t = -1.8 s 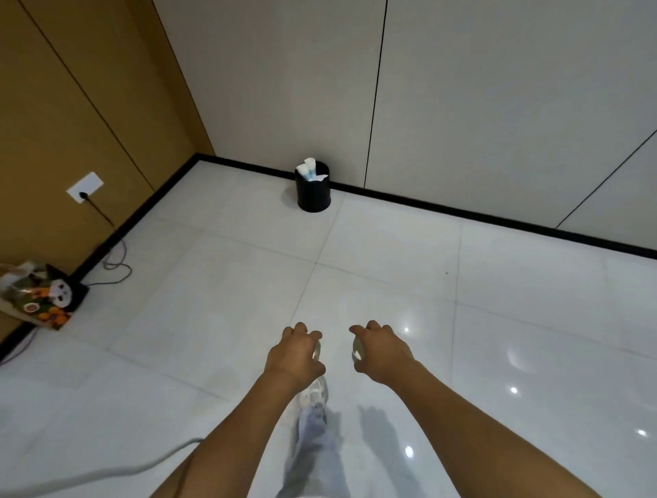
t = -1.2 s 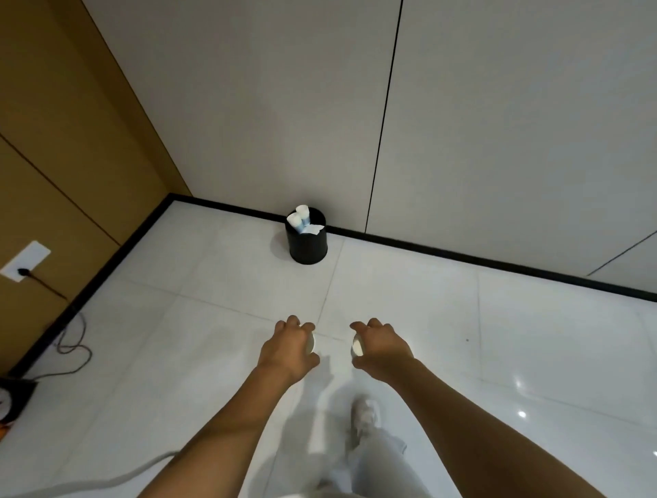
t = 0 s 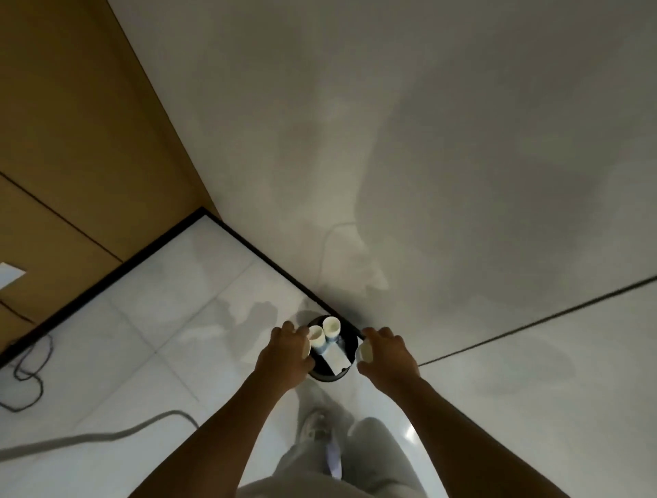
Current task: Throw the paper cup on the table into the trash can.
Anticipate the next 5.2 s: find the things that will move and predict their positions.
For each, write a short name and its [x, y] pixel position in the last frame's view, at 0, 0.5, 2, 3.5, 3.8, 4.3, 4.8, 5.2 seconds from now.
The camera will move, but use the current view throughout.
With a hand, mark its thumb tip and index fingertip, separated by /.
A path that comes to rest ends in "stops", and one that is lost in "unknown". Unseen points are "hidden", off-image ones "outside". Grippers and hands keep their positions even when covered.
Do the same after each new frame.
white paper cup: [305, 348] [309, 312] [315, 327] hidden hidden hidden hidden hidden
white paper cup: [364, 352] [354, 292] [327, 322] hidden hidden hidden hidden hidden
left hand: [314, 351]/[308, 326] [316, 312]/[300, 298] [318, 334]/[307, 320] outside unknown
right hand: [359, 361]/[362, 329] [351, 296]/[348, 276] [327, 336]/[318, 317] outside outside unknown

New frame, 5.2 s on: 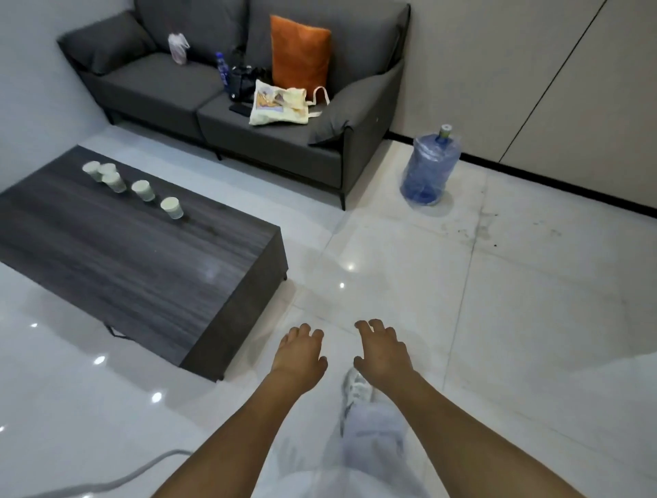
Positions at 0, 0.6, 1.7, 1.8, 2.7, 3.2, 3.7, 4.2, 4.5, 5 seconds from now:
white paper cup: [172, 208] [172, 208] [172, 208] [172, 208] [172, 208] [172, 208] [171, 207] [176, 187] [171, 160] [227, 143]
white paper cup: [144, 191] [144, 191] [144, 191] [144, 191] [144, 191] [144, 191] [150, 194] [154, 183] [154, 161] [206, 151]
left hand: [327, 352]/[321, 331] [309, 201]/[303, 194] [241, 102]/[231, 106] [232, 103]/[222, 108] [143, 131]/[135, 142] [143, 159]/[139, 172] [172, 198]/[161, 211] [176, 181]/[168, 193] [169, 153]/[163, 166] [220, 136]/[222, 147]
right hand: [360, 354]/[358, 322] [328, 197]/[322, 182] [255, 87]/[243, 84] [244, 87]/[230, 85] [142, 117]/[127, 121] [125, 144]/[113, 154] [156, 188]/[142, 200] [155, 176]/[148, 187] [152, 151]/[149, 164] [203, 142]/[205, 153]

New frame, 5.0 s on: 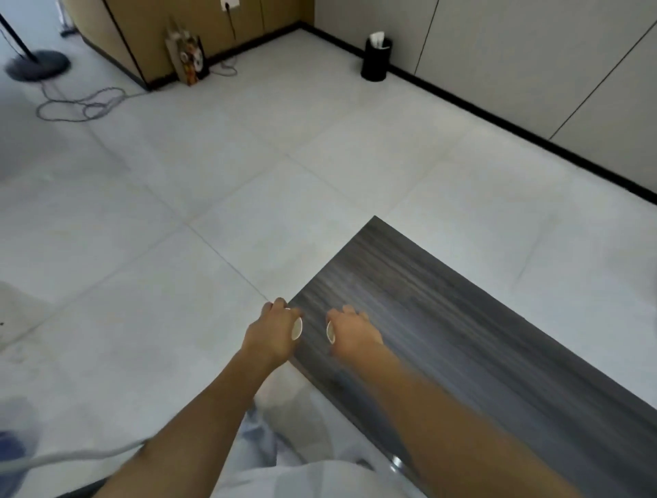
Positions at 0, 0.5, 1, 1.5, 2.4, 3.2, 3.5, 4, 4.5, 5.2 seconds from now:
white paper cup: [295, 327] [165, 232] [202, 138] [234, 71] outside outside outside outside outside [375, 23]
white paper cup: [332, 331] [197, 245] [226, 145] [260, 81] [342, 2] outside outside outside outside [382, 26]
left hand: [302, 335]/[303, 308] [168, 238]/[175, 221] [203, 144]/[211, 134] [235, 76]/[242, 71] outside outside outside outside outside [378, 28]/[373, 28]
right hand: [335, 345]/[332, 319] [198, 256]/[202, 238] [225, 154]/[231, 144] [257, 86]/[265, 82] [338, 6]/[345, 3] outside outside outside outside [380, 29]/[380, 27]

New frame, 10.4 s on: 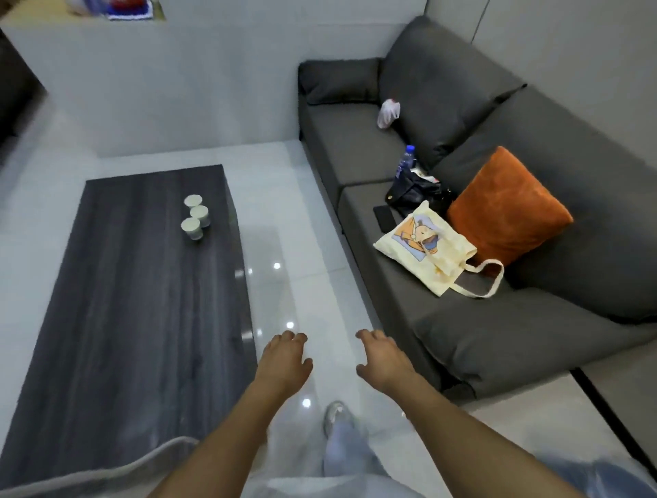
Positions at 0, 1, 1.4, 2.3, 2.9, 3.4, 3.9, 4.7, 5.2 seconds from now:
white paper cup: [192, 228] [192, 228] [192, 228] [194, 228] [190, 237] [191, 242] [196, 230] [261, 338] outside
white paper cup: [200, 216] [200, 216] [200, 216] [200, 216] [198, 216] [202, 228] [198, 219] [245, 327] [231, 492]
left hand: [311, 354]/[304, 331] [210, 184]/[201, 183] [188, 176]/[179, 179] [199, 225]/[188, 224] [194, 235]/[183, 234] [195, 241]/[184, 238] [201, 228]/[188, 230] [268, 323]/[245, 352] outside
right hand: [361, 362]/[359, 331] [240, 175]/[230, 165] [209, 166]/[200, 162] [203, 211]/[191, 208] [199, 215]/[185, 211] [203, 224]/[189, 223] [202, 212]/[186, 215] [252, 313]/[234, 332] [245, 478]/outside

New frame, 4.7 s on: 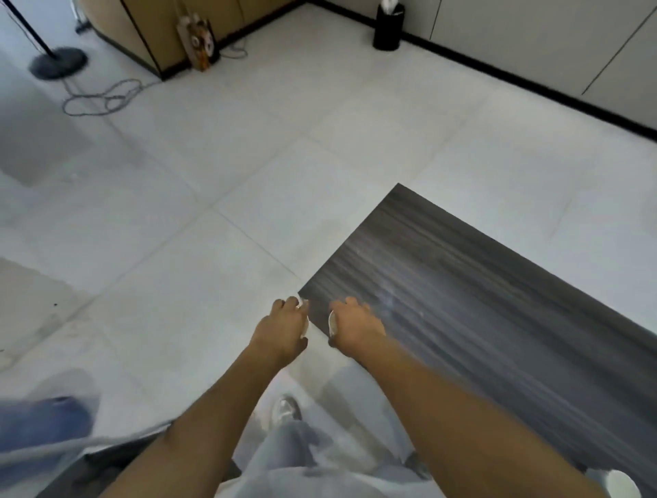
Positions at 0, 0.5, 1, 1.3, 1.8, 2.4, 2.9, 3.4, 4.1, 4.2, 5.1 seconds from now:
white paper cup: [303, 316] [224, 222] [258, 97] [285, 50] outside outside outside outside outside outside [386, 1]
white paper cup: [334, 323] [259, 229] [282, 107] [308, 62] [350, 7] outside outside outside outside outside [394, 1]
left hand: [306, 333]/[307, 295] [227, 227]/[229, 209] [261, 101]/[263, 90] [287, 54]/[289, 46] outside outside outside outside outside outside [390, 2]/[384, 3]
right hand: [332, 334]/[334, 308] [251, 236]/[258, 219] [276, 106]/[283, 98] [304, 59]/[311, 54] [346, 4]/[350, 3] outside outside outside outside outside outside/[394, 3]

